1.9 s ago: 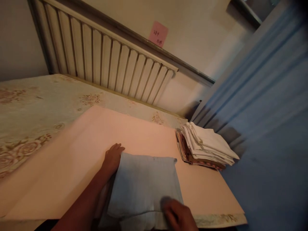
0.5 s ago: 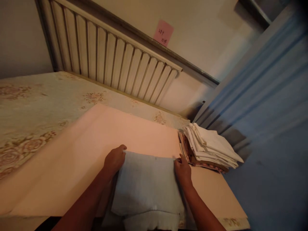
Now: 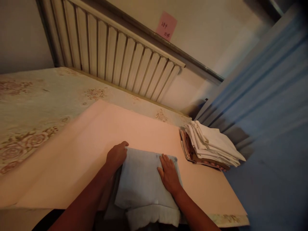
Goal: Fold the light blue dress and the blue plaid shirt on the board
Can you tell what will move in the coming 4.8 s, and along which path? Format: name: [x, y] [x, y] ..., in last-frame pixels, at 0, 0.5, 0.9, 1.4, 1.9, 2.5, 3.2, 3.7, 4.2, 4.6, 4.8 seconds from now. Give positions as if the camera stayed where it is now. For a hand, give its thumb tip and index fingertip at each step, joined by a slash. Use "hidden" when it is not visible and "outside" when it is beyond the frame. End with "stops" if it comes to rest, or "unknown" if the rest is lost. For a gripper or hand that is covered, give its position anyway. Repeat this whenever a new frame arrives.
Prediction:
light blue dress: [147, 183] [149, 184] [151, 185] [151, 185] [152, 185] [152, 186] [155, 184] [151, 182] stops
left hand: [124, 149]/[128, 145] [133, 155]/[135, 148] [148, 173]/[149, 160] [132, 176]/[132, 163] [121, 174]/[120, 168] [131, 178]/[129, 178] [138, 169]/[135, 161] unknown
right hand: [159, 167]/[160, 156] [159, 167]/[160, 156] [160, 167]/[161, 157] [168, 178]/[168, 167] [182, 178]/[178, 171] [177, 178]/[175, 170] [178, 173]/[175, 166] [176, 174]/[175, 167] [178, 180]/[176, 171] [181, 181]/[176, 174] [183, 174]/[179, 167]

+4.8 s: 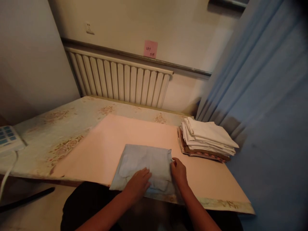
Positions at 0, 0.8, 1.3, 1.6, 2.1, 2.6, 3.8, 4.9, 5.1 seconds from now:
left hand: [146, 181]/[151, 174] [144, 159]/[142, 150] [136, 154]/[133, 147] [141, 152]/[139, 144] [148, 158]/[149, 149] [148, 158]/[148, 149] [147, 157]/[148, 149] [136, 157]/[134, 149] [136, 157]/[134, 149]
right hand: [172, 163]/[171, 158] [153, 161]/[154, 153] [153, 161]/[154, 153] [152, 160]/[154, 153] [153, 160]/[154, 153] [153, 161]/[154, 154] [152, 157]/[154, 150] [163, 162]/[163, 155] [159, 160]/[159, 154]

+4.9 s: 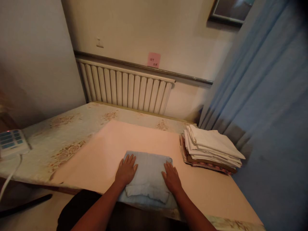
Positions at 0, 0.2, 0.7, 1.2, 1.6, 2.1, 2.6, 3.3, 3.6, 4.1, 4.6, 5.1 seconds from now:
left hand: [136, 165]/[135, 157] [137, 164]/[135, 157] [136, 164]/[135, 157] [150, 173]/[152, 167] [147, 174]/[149, 167] [143, 175]/[143, 165] [142, 175]/[143, 166] unknown
right hand: [164, 171]/[164, 164] [160, 169]/[161, 162] [145, 178]/[147, 168] stops

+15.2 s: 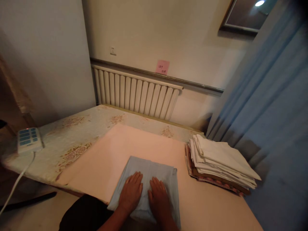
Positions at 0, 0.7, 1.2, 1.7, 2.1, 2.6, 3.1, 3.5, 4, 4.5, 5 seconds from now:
left hand: [141, 184]/[143, 175] [141, 183]/[143, 175] [141, 183]/[143, 175] [141, 183]/[144, 175] [145, 179]/[147, 170] [147, 177]/[150, 167] [146, 178]/[151, 170] [146, 178]/[150, 170] [145, 176]/[149, 170] stops

